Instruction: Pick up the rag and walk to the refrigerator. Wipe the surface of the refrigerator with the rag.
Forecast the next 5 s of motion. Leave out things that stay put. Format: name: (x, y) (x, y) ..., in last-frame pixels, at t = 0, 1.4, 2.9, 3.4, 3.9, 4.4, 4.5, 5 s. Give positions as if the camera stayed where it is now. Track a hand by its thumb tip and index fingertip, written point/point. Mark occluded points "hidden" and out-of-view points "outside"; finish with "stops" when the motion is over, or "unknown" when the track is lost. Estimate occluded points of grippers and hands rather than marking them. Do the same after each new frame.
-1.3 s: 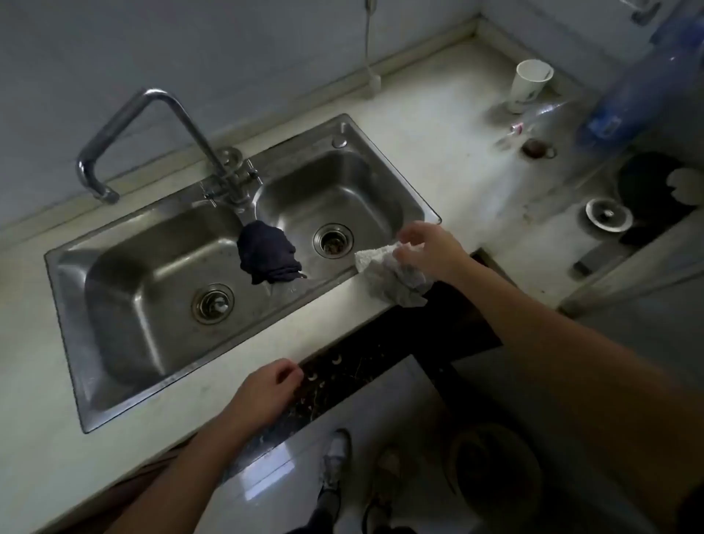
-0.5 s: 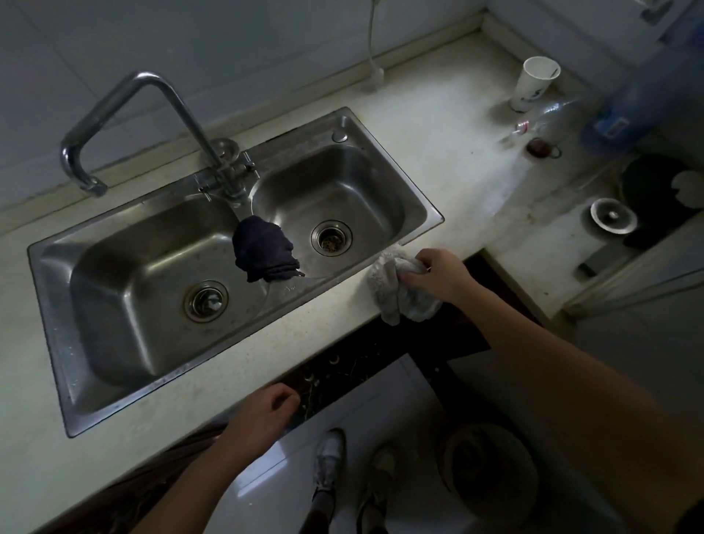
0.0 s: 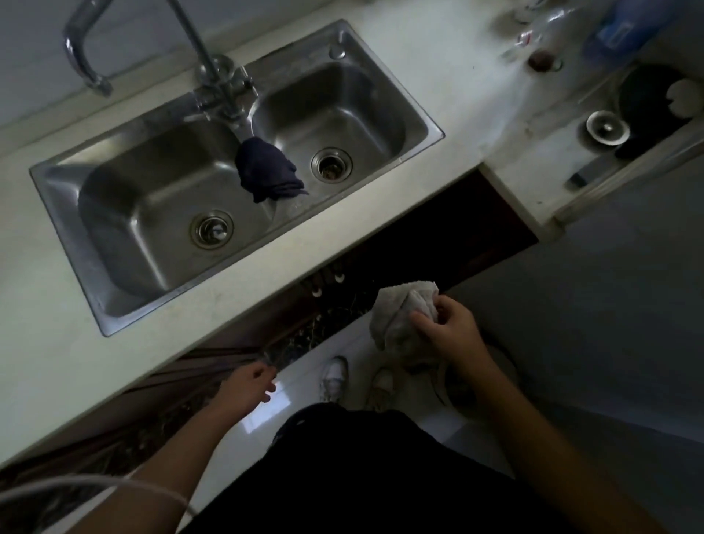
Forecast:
light gray rag: (404, 318) outside outside outside outside hidden hidden hidden
left hand: (270, 373)/(273, 387) outside outside outside outside unknown
right hand: (411, 317)/(416, 313) outside outside outside unknown

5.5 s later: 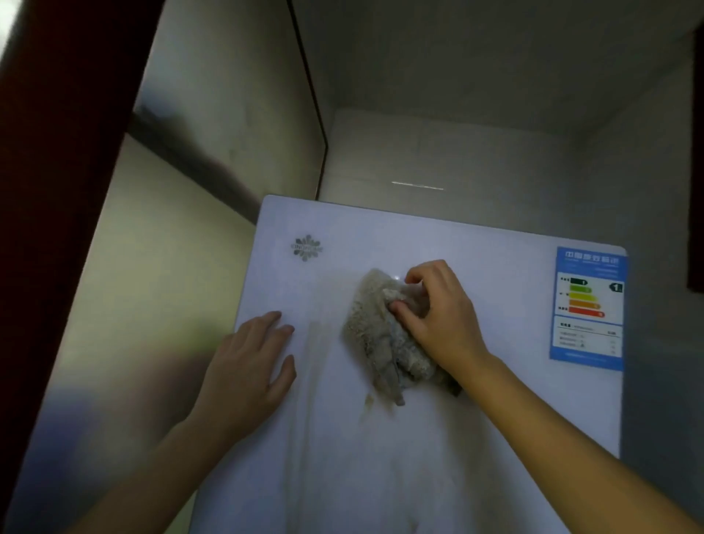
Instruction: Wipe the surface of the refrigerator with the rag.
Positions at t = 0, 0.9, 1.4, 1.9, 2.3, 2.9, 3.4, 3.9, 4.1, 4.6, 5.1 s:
light gray rag: (392, 334) (366, 329) (363, 340) (327, 321) (360, 306) (341, 308) (343, 354) (329, 354) (350, 328) (347, 410) (319, 358)
left hand: (287, 360)/(284, 335) (282, 371)/(284, 342) (275, 378)/(277, 347) (272, 381)/(275, 346) (275, 382)/(277, 346) (274, 384)/(276, 345) (266, 392)/(267, 358) stops
right hand: (394, 302)/(406, 288) (366, 321)/(383, 298) (347, 347)/(358, 315) (315, 325)/(315, 296) (356, 303)/(355, 283) (330, 314)/(332, 283) (335, 358)/(331, 330) (322, 356)/(315, 330) (345, 330)/(346, 302) (340, 410)/(334, 383) (309, 360)/(304, 335)

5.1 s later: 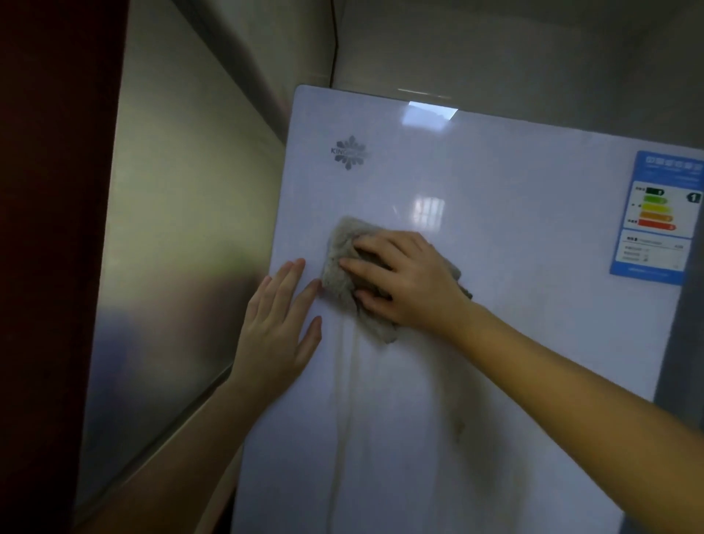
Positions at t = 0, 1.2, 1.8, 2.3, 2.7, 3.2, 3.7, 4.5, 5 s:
light gray rag: (370, 276) (351, 210) (430, 302) (391, 309) (401, 271) (376, 312) (411, 324) (532, 289) (524, 277)
left hand: (314, 313)/(310, 278) (317, 310)/(310, 280) (333, 308)/(329, 281) (329, 311)/(328, 282) (322, 312)/(320, 285) (319, 313)/(317, 286) (324, 312)/(320, 283) (420, 305)/(411, 272) (418, 307)/(410, 270)
right hand: (359, 279)/(352, 252) (346, 216)/(350, 180) (425, 304)/(423, 274) (383, 314)/(379, 285) (395, 273)/(398, 243) (368, 311)/(368, 283) (404, 321)/(404, 292) (522, 288)/(528, 253) (516, 273)/(510, 243)

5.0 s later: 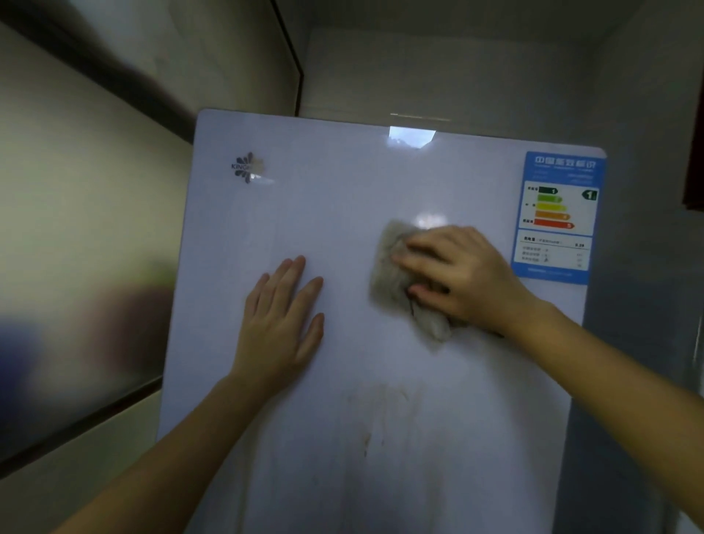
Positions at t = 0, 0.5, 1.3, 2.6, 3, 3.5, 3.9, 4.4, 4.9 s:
light gray rag: (418, 280) (423, 207) (402, 209) (496, 364) (441, 423) (455, 394) (430, 409) (425, 439) (470, 446)
left hand: (317, 314)/(312, 277) (319, 314)/(312, 276) (318, 313)/(311, 276) (316, 315)/(310, 277) (317, 316)/(310, 277) (318, 316)/(310, 276) (317, 314)/(310, 276) (318, 314)/(310, 277) (320, 333)/(312, 296)
right hand: (411, 276)/(402, 247) (415, 204)/(417, 171) (394, 208)/(391, 175) (487, 362)/(491, 322) (435, 425)/(434, 385) (445, 388)/(462, 355) (425, 405)/(437, 370) (416, 433)/(426, 398) (459, 440)/(472, 407)

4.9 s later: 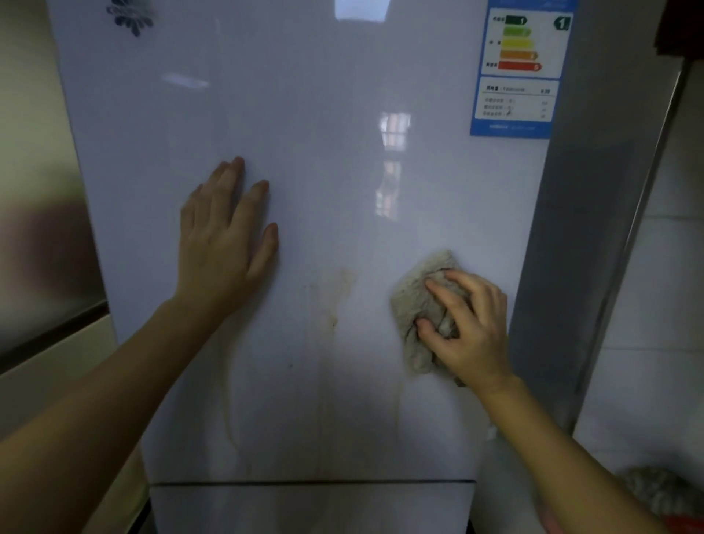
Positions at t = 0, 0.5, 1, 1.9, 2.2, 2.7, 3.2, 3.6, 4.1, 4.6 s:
light gray rag: (431, 313) (401, 361) (335, 295) (316, 375) (316, 339) (298, 353) (292, 351) (307, 371) (333, 426) (330, 433)
left hand: (268, 222)/(253, 183) (269, 318)/(258, 281) (181, 340)/(166, 305) (187, 344)/(171, 308) (188, 345)/(170, 307) (189, 349)/(170, 308) (191, 353)/(174, 312) (201, 378)/(184, 339) (218, 432)/(205, 398) (218, 440)/(206, 401)
right hand: (421, 309)/(432, 278) (393, 360)/(398, 329) (328, 293)/(333, 257) (310, 378)/(304, 348) (310, 336)/(312, 305) (293, 350)/(296, 320) (287, 350)/(293, 319) (302, 368)/(308, 338) (326, 419)/(333, 392) (328, 434)/(332, 414)

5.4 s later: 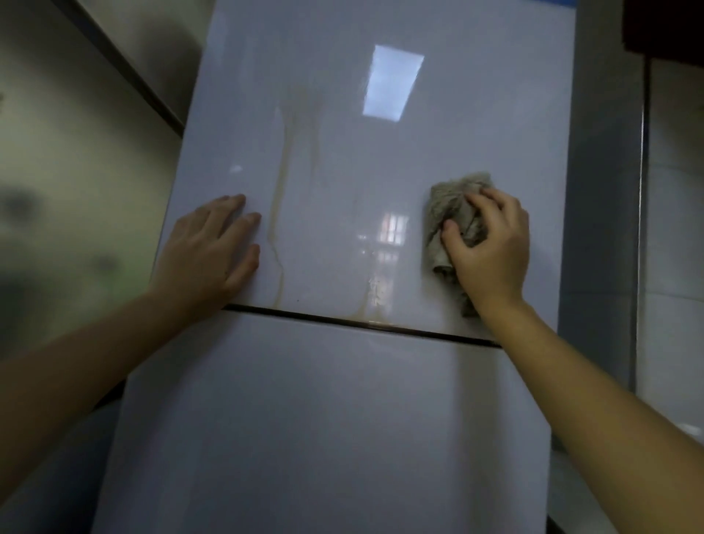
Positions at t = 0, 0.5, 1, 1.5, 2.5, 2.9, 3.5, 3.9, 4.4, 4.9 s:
light gray rag: (459, 233) (451, 257) (414, 305) (394, 326) (282, 301) (299, 281) (301, 227) (310, 244) (300, 246) (283, 212)
left hand: (254, 248)/(248, 220) (261, 266)/(251, 237) (254, 294)/(250, 260) (224, 297)/(225, 262) (208, 307)/(210, 268) (208, 305)/(209, 267) (205, 308)/(210, 270) (205, 310)/(211, 271) (216, 289)/(216, 253) (224, 223)/(222, 191)
right hand: (447, 222)/(467, 196) (442, 258)/(458, 226) (406, 313)/(418, 277) (387, 337)/(394, 300) (280, 317)/(282, 276) (289, 289)/(300, 253) (294, 236)/(300, 197) (306, 253)/(311, 212) (300, 254)/(300, 213) (285, 218)/(273, 184)

